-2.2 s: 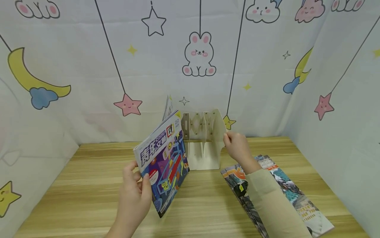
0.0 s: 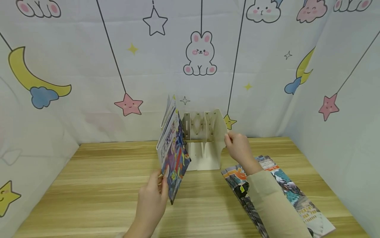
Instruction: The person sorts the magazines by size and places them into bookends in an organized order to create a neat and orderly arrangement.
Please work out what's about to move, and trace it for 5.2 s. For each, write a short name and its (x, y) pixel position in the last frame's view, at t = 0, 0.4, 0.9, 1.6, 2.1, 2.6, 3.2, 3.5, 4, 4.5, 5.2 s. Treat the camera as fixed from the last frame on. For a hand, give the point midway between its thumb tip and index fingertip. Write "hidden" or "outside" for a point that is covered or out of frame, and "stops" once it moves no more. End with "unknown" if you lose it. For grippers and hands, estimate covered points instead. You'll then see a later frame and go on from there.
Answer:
blue and purple illustrated magazine with white header: (175, 155) (176, 153) (176, 151) (179, 149) (179, 146) (177, 139) (179, 144) (179, 146) (178, 147) (177, 145) (176, 142)
left hand: (162, 174) (161, 172) (158, 167) (163, 163) (164, 158) (159, 152) (166, 158) (169, 162) (172, 171) (171, 169) (173, 165)

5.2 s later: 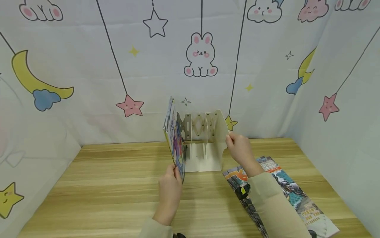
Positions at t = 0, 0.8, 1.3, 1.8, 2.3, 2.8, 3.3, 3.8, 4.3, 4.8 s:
large magazine with orange title and dark purple back cover: (290, 198) (290, 198) (290, 198) (290, 198) (290, 198) (290, 198) (290, 198) (290, 198) (290, 198) (275, 203)
left hand: (174, 166) (171, 160) (171, 156) (170, 157) (164, 152) (162, 145) (165, 145) stops
right hand: (223, 141) (225, 141) (225, 141) (223, 141) (222, 135) (223, 154) (228, 178) (237, 197) stops

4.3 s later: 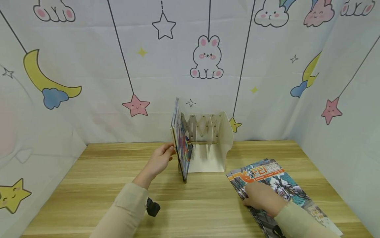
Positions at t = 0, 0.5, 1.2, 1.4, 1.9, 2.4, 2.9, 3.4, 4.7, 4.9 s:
large magazine with orange title and dark purple back cover: (283, 200) (283, 200) (283, 201) (283, 201) (281, 200) (273, 202) (269, 204) (265, 204) (258, 202) (257, 201)
right hand: (243, 201) (241, 199) (239, 195) (238, 194) (238, 188) (249, 186) (245, 185) (242, 184) (242, 190) (242, 190)

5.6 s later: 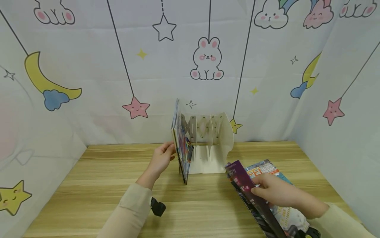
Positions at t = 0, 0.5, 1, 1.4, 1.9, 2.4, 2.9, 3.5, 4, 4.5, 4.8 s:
large magazine with orange title and dark purple back cover: (258, 203) (258, 203) (258, 201) (257, 198) (252, 195) (248, 191) (246, 186) (244, 183) (244, 177) (243, 170) (243, 165)
right hand: (251, 189) (253, 188) (256, 190) (248, 182) (246, 178) (244, 174) (244, 171) (244, 166) (247, 162) (248, 157) (249, 154)

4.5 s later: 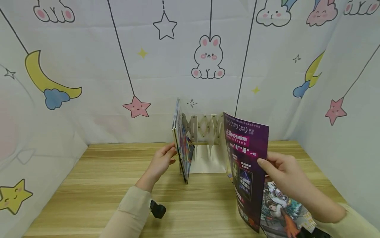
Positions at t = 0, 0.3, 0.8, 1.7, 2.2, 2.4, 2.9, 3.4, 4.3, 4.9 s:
large magazine with orange title and dark purple back cover: (245, 170) (244, 165) (243, 159) (237, 150) (231, 146) (230, 146) (226, 144) (223, 143) (218, 142) (216, 141)
right hand: (250, 157) (250, 153) (251, 149) (243, 148) (237, 150) (235, 150) (228, 152) (224, 149) (216, 146) (213, 146)

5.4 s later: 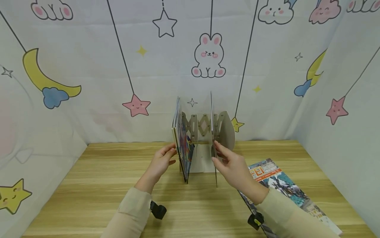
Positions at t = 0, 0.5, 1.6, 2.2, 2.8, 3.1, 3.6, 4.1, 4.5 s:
right hand: (210, 149) (211, 151) (220, 162) (225, 169) (234, 187) (236, 190) (238, 192) stops

